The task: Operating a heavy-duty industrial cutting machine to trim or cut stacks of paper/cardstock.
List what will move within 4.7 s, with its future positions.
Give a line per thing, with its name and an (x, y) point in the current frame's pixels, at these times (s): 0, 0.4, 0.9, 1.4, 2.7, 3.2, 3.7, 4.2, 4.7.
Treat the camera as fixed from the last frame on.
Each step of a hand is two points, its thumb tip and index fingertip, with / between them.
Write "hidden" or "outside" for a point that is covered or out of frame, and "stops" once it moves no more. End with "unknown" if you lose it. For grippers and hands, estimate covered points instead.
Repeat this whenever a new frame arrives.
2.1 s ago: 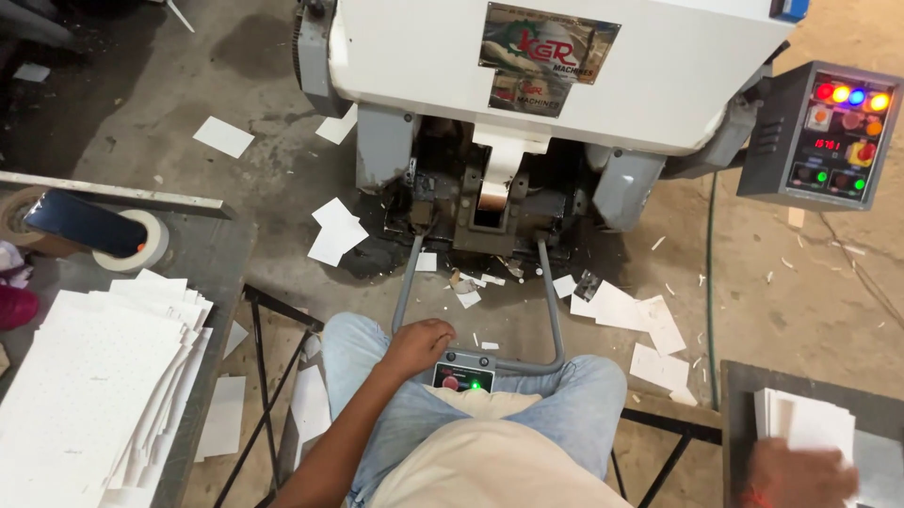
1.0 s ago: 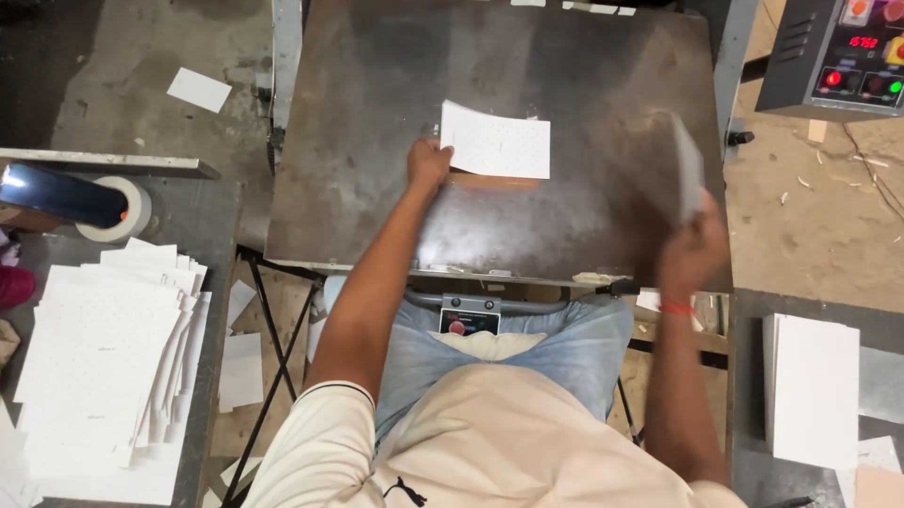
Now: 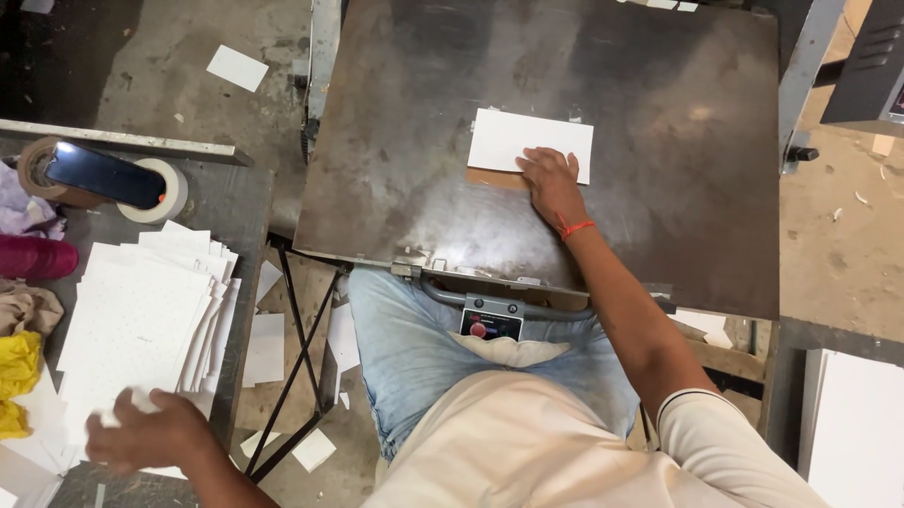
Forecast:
white card sheet: (530, 145) (530, 138) (524, 139) (562, 77) (562, 77) (562, 77) (550, 150) (169, 303) (130, 346)
white card sheet: (862, 435) (862, 435) (862, 435) (862, 435) (879, 428) (870, 403) (681, 160) (539, 159) (531, 149)
left hand: (154, 399)/(135, 408) (179, 373)/(172, 371) (174, 375)/(167, 374) (316, 280)/(315, 278) (412, 274)/(410, 271) (499, 200)/(501, 202) (493, 147)/(488, 155) (165, 364)/(116, 355) (159, 407)/(134, 414)
right hand: (529, 178)/(519, 164) (526, 158)/(522, 156) (513, 165)/(519, 156) (681, 268)/(681, 252) (833, 403)/(847, 407) (870, 459)/(873, 439) (686, 216)/(688, 193) (547, 191)/(535, 173) (539, 180)/(527, 162)

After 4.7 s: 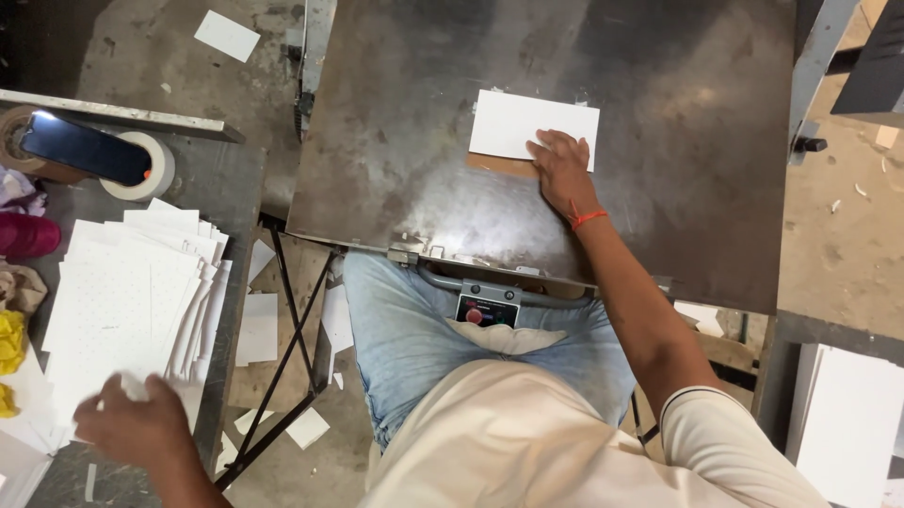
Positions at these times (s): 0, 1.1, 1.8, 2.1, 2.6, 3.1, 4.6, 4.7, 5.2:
white card sheet: (533, 131) (111, 327) stops
white card sheet: (856, 426) (856, 426) (856, 426) (864, 421) (864, 427) (887, 411) (529, 123) stops
left hand: (147, 390)/(122, 396) (193, 327)/(171, 320) (189, 346)/(164, 340) (210, 315)/(185, 313) (512, 279)/(495, 280) (502, 56)/(506, 66) (175, 329)/(156, 331) (167, 327)/(150, 326) (180, 327)/(157, 326)
right hand: (539, 164)/(528, 145) (789, 236)/(799, 230) (810, 352)/(845, 345) (824, 385)/(827, 392) (810, 410)/(848, 436) (871, 459)/(875, 439) (529, 159)/(519, 139) (524, 157)/(518, 136) (511, 147)/(521, 131)

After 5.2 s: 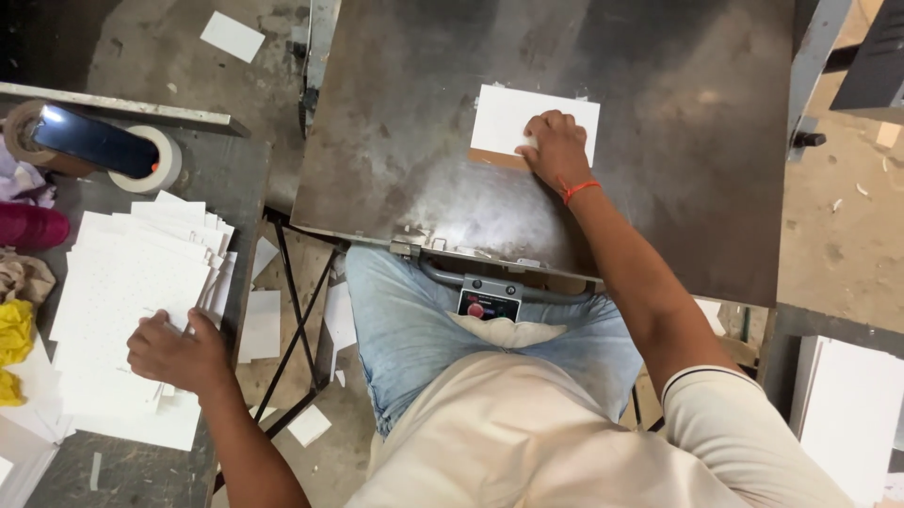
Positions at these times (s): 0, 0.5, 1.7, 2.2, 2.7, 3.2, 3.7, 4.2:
white card sheet: (534, 127) (537, 115) hidden hidden (556, 98) (435, 127) (118, 316) (118, 316)
white card sheet: (852, 416) (852, 416) (855, 428) (857, 412) outside (637, 146) (535, 125) (534, 122)
left hand: (192, 323)/(169, 321) (188, 318)/(177, 328) (496, 286)/(498, 282) (489, 257)/(490, 259) (500, 67)/(490, 79) (383, 167)/(368, 153) (150, 361)/(115, 376) (161, 307)/(164, 306)
right hand: (519, 150)/(529, 134) (864, 302)/(885, 296) (824, 377)/(842, 375) (834, 439)/(848, 431) (895, 417)/(901, 392) (645, 192)/(645, 176) (538, 157)/(526, 139) (525, 146)/(525, 142)

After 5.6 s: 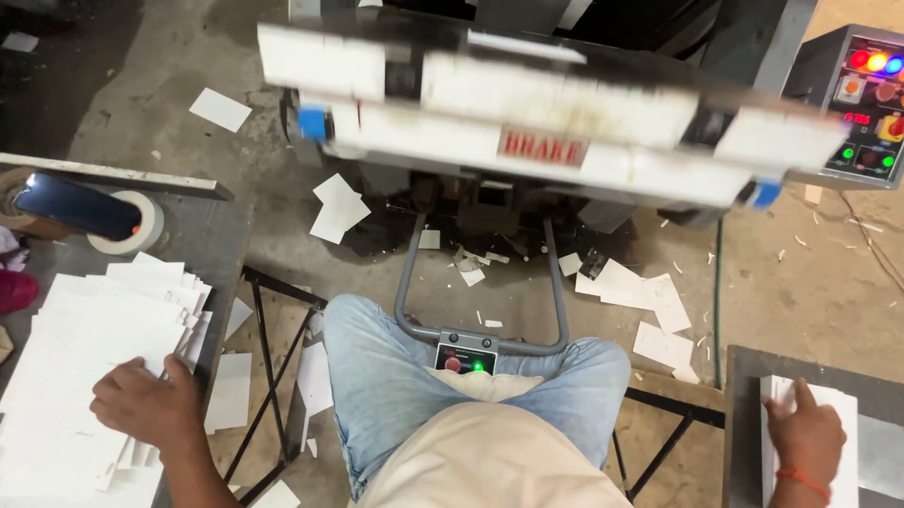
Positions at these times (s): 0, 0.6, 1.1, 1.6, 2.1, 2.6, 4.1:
white card sheet: (525, 48) (525, 48) (525, 48) (525, 48) (495, 197) (91, 370) (91, 370)
white card sheet: (816, 444) (816, 444) (826, 443) (891, 417) (635, 204) (494, 179) (498, 175)
left hand: (170, 376)/(144, 377) (423, 313)/(422, 309) (438, 308)/(442, 307) (461, 85)/(458, 94) (439, 198)/(440, 195) (58, 425)/(26, 423) (155, 373)/(133, 380)
right hand: (777, 394)/(809, 389) (795, 399)/(812, 386) (797, 434)/(839, 439) (880, 485)/(880, 466) (645, 255)/(643, 240) (508, 210)/(493, 194) (790, 373)/(832, 369)

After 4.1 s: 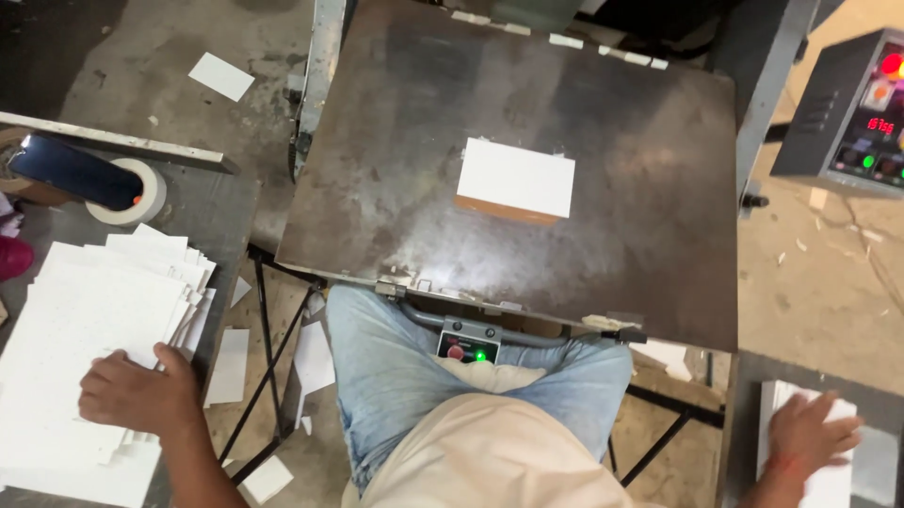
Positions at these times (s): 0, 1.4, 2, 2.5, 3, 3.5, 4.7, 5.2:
white card sheet: (516, 178) (516, 178) (516, 178) (524, 179) (171, 268) (93, 365) stops
white card sheet: (811, 449) (831, 491) (831, 467) (813, 286) (541, 204) (513, 175) (566, 169) (566, 169)
left hand: (157, 364)/(133, 370) (467, 323)/(466, 320) (480, 168)/(481, 171) (484, 171)/(479, 178) (121, 335)/(82, 327) (151, 369)/(136, 369) (166, 367)/(152, 365) (379, 280)/(379, 273)
right hand: (794, 395)/(835, 394) (775, 482)/(787, 502) outside/(815, 498) (785, 330)/(770, 324) (536, 234)/(525, 217) (519, 207)/(510, 195) (702, 306)/(707, 297) (767, 413)/(790, 409)

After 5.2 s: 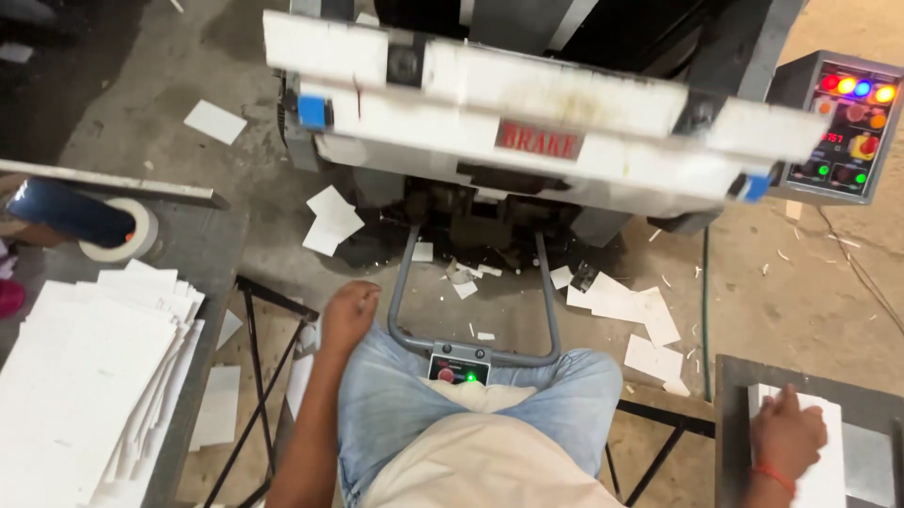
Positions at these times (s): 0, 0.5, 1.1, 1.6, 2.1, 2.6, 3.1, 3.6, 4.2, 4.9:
white card sheet: (512, 157) (512, 157) (512, 157) (512, 157) (498, 188) (113, 374) (119, 381) stops
white card sheet: (805, 459) (805, 459) (826, 454) (841, 445) (643, 217) (496, 186) (498, 186) (502, 182) (504, 166) hidden
left hand: (374, 292)/(374, 286) (415, 312)/(420, 313) (432, 311)/(434, 311) (452, 123)/(455, 130) (450, 209)/(452, 210) (128, 431)/(100, 427) (160, 364)/(153, 362) (126, 352)/(138, 352) (158, 363)/(150, 363) (172, 360)/(141, 359)
right hand: (771, 395)/(794, 389) (792, 401)/(824, 388) (809, 401)/(837, 398) outside/(853, 498) (658, 269)/(654, 253) (510, 216)/(498, 203) (506, 216)/(500, 200) (489, 206)/(508, 191) (796, 323)/(822, 315) (803, 399)/(825, 395)

